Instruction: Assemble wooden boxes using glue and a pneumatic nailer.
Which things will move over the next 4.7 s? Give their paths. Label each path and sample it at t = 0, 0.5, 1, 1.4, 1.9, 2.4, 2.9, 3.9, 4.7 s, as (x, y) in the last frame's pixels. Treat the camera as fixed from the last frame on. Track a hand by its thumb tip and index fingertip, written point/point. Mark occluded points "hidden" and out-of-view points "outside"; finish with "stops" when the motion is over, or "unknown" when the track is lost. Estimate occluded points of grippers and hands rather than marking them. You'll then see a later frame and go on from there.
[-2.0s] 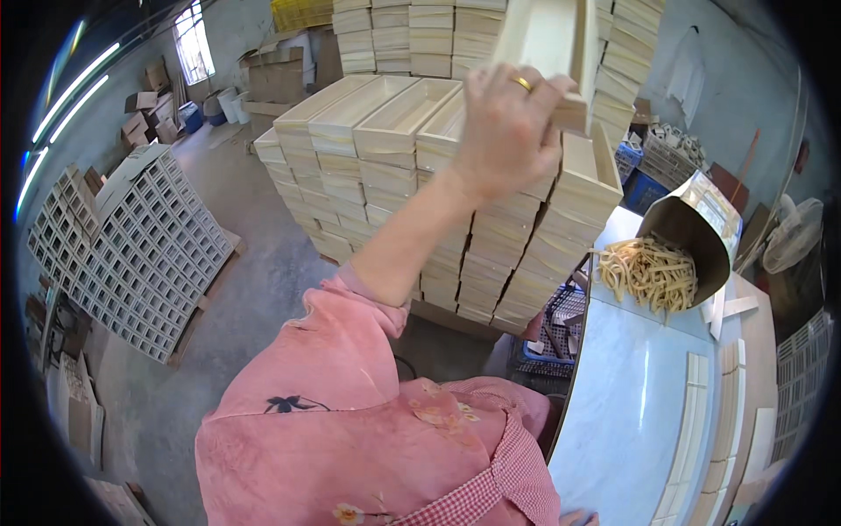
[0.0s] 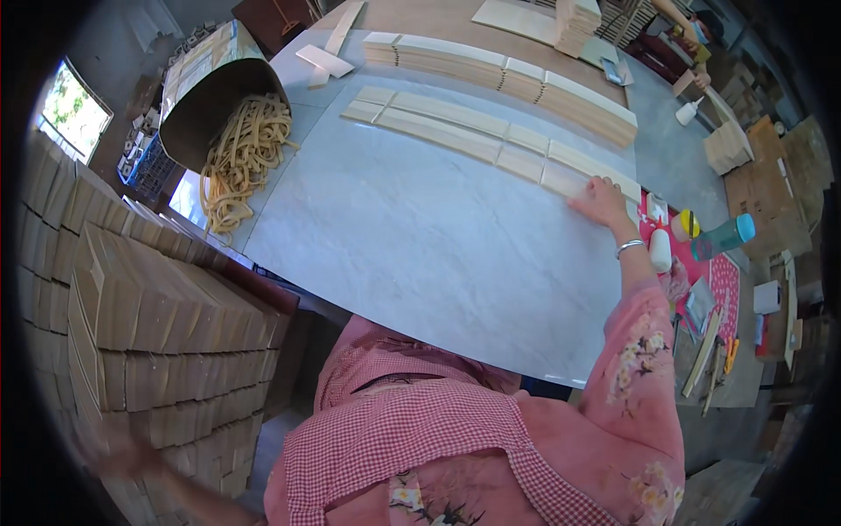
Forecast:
grooved wooden side strip: (423, 129) (433, 149) (449, 166) (425, 170) (434, 161) (461, 205) (465, 200) (451, 208) (445, 211)
grooved wooden side strip: (559, 180) (563, 224) (563, 212) (503, 253) (488, 259) (485, 279) (462, 259) (473, 256) (453, 266)
left hand: (91, 425)/(76, 429) (348, 143)/(367, 113) (363, 185)/(364, 179) (360, 213)/(382, 186) (370, 209)/(393, 183) (371, 208)/(386, 188) (392, 213)/(390, 182) (373, 265)/(381, 196) (370, 269)/(378, 198)
right hand: (577, 208)/(591, 190) (605, 259)/(603, 252) (587, 245)/(589, 233) (520, 263)/(509, 247) (505, 260)/(508, 250) (497, 283)/(502, 274) (476, 265)/(481, 258) (569, 251)/(573, 267) (536, 241)/(537, 218)

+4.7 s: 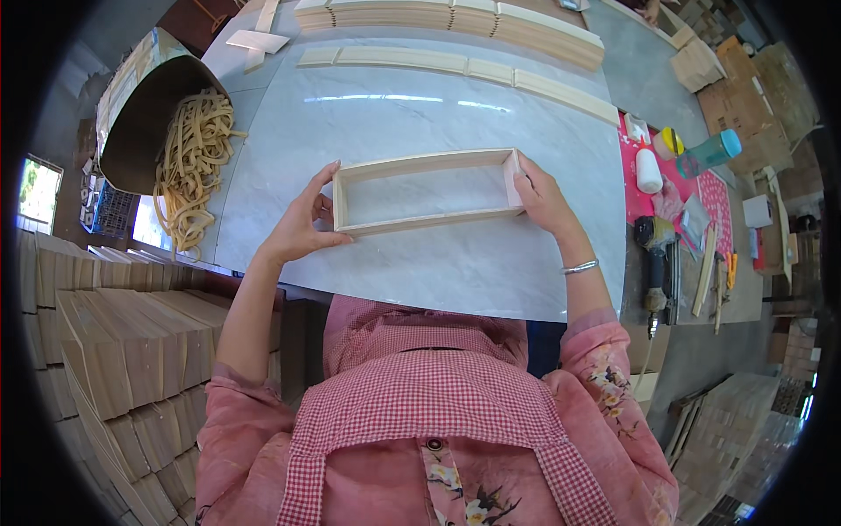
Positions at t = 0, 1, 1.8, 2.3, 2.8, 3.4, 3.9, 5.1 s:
grooved wooden side strip: (414, 164) (430, 183) (477, 171) (479, 174) (479, 174) (479, 174) (477, 177) (472, 222)
grooved wooden side strip: (434, 221) (443, 245) (495, 231) (500, 231) (500, 231) (500, 231) (479, 238) (478, 182)
tan rubber band: hidden hidden hidden (274, 126) (462, 251) (490, 158) (475, 228) (478, 189)
left hand: (348, 244)/(339, 166) (357, 252)/(356, 182) (331, 172)/(337, 138) (280, 130)/(283, 129) (445, 261)/(441, 245) (370, 221)/(364, 169) (382, 233)/(379, 208) (365, 170)/(375, 183)
right hand: (517, 178)/(513, 154) (528, 259)/(537, 182) (565, 259)/(574, 189) (586, 261)/(598, 208) (464, 302)/(469, 273) (578, 253)/(602, 223) (561, 261)/(583, 260) (579, 199)/(578, 200)

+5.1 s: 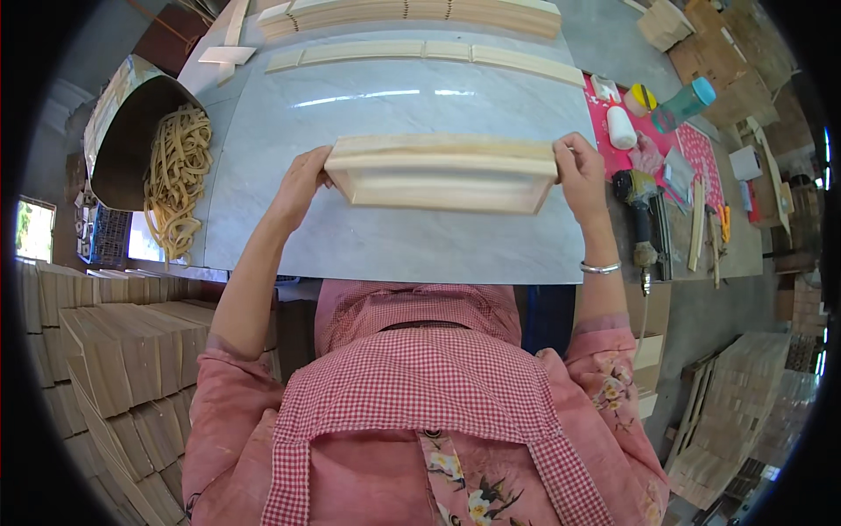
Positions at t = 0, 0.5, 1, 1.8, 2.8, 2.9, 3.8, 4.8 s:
grooved wooden side strip: (440, 192) (421, 161) stops
grooved wooden side strip: (443, 154) (429, 221) (437, 220) (409, 217) stops
tan rubber band: (443, 160) (429, 225) (437, 223) hidden hidden hidden hidden hidden
white glue bottle with red nozzle: (620, 128) (620, 128) (620, 128) (617, 119) (422, 207) (417, 207) (404, 166) (535, 186)
left hand: (332, 156)/(344, 168) (327, 217)/(330, 166) (348, 221)/(346, 154) (279, 213)/(290, 231) (358, 224)/(348, 205) stops
right hand: (546, 157)/(546, 159) (534, 199)/(539, 155) (526, 231)/(527, 161) (604, 125)/(627, 129) (436, 220)/(453, 176) (428, 222)/(445, 175) (409, 185)/(425, 139) (530, 201)/(560, 168)

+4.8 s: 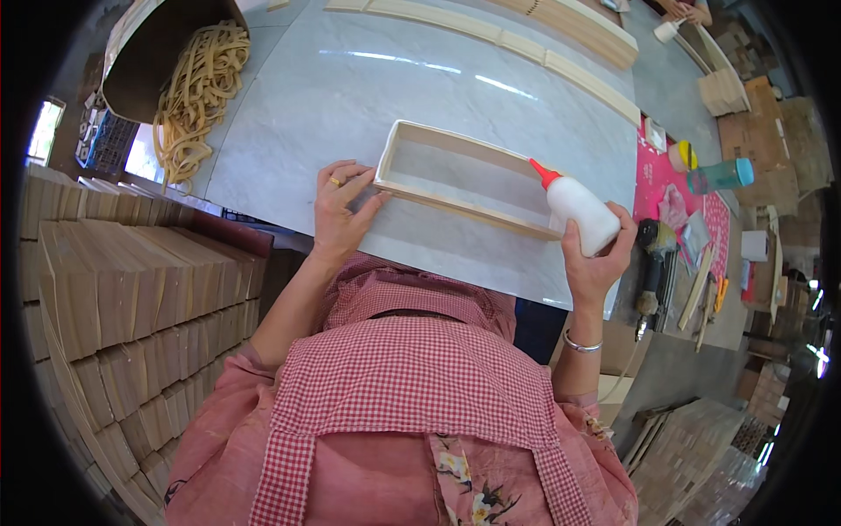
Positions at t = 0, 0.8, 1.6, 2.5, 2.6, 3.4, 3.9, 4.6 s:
white glue bottle with red nozzle: (580, 213) (610, 263) (452, 226) (574, 285) (578, 287) (658, 197) (657, 172) (657, 172)
flat wooden base panel: hidden hidden hidden hidden hidden hidden (622, 388) (605, 388)
left hand: (382, 196)/(380, 171) (379, 195)/(375, 170) (387, 195)/(384, 172) (382, 194)/(378, 170) (381, 194)/(377, 170) (366, 199)/(363, 176) (334, 194)/(331, 171) (336, 171)/(330, 156)
right hand: (569, 225)/(608, 204) (597, 273)/(635, 258) (454, 245)/(489, 205) (562, 297)/(603, 279) (567, 298)/(607, 282) (649, 202)/(666, 213) (662, 188)/(670, 190) (591, 369)/(586, 394)

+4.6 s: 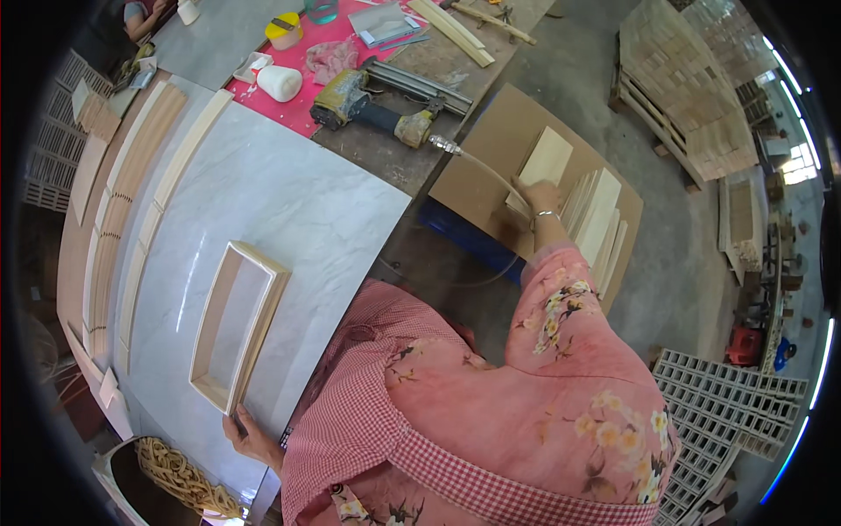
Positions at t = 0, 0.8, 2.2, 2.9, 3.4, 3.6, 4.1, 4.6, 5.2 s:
flat wooden base panel: (544, 164) (208, 263) (220, 348) (230, 328) (226, 319) (223, 330) stops
left hand: (238, 411)/(230, 409) (250, 401)/(234, 400) (239, 409)/(234, 409) (240, 416)/(233, 415) (263, 331)/(233, 326) (276, 310)/(245, 303) (277, 310)/(245, 303) (277, 313)/(245, 305) (282, 299)/(248, 298)
right hand: (516, 175)/(546, 185) (323, 215)/(260, 168) (262, 272)/(218, 267) (296, 258)/(293, 258) (253, 243)/(247, 234) (250, 251)/(246, 242) (248, 255)/(246, 249) (252, 251)/(244, 244) (294, 274)/(288, 272)

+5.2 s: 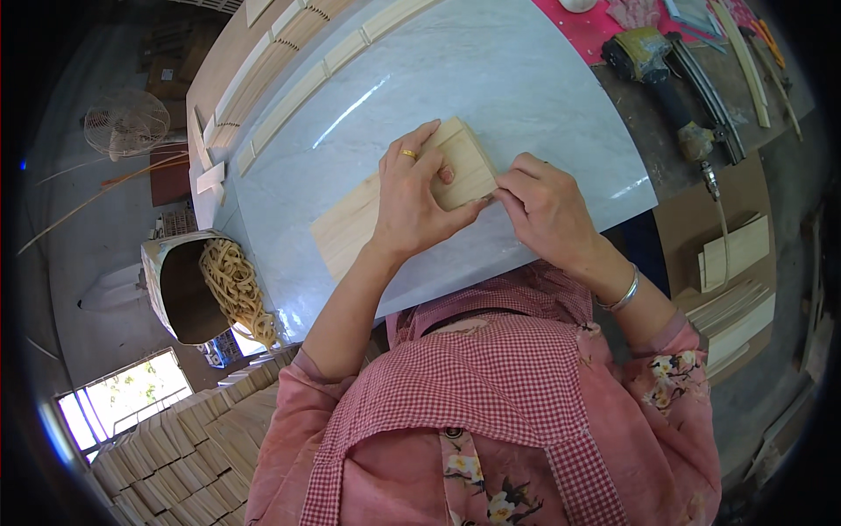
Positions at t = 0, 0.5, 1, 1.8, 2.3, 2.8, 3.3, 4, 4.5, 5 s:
flat wooden base panel: (397, 200) (399, 199) (398, 205) (412, 194) (413, 194) (416, 196) (421, 199) (424, 197) (407, 194) (404, 177)
yellow and black pneumatic nailer: (665, 85) (665, 85) (663, 56) (592, 177) (576, 148) (555, 142) (533, 119) (505, 76) (529, 66) (520, 148)
left hand: (476, 206)/(442, 186) (477, 202)/(444, 186) (488, 190)/(456, 178) (493, 177)/(465, 158) (492, 178)/(467, 159) (493, 179)/(469, 154) (493, 176)/(465, 138) (496, 180)/(467, 144) (417, 237)/(377, 180) (393, 229)/(356, 178)
right hand: (508, 193)/(503, 188) (521, 190)/(523, 192) (670, 90)/(682, 62) (576, 222)/(592, 210) (557, 199)/(578, 211) (537, 188)/(559, 204) (518, 159)/(543, 161) (493, 117)/(523, 110) (517, 107)/(548, 103) (513, 193)/(532, 178)

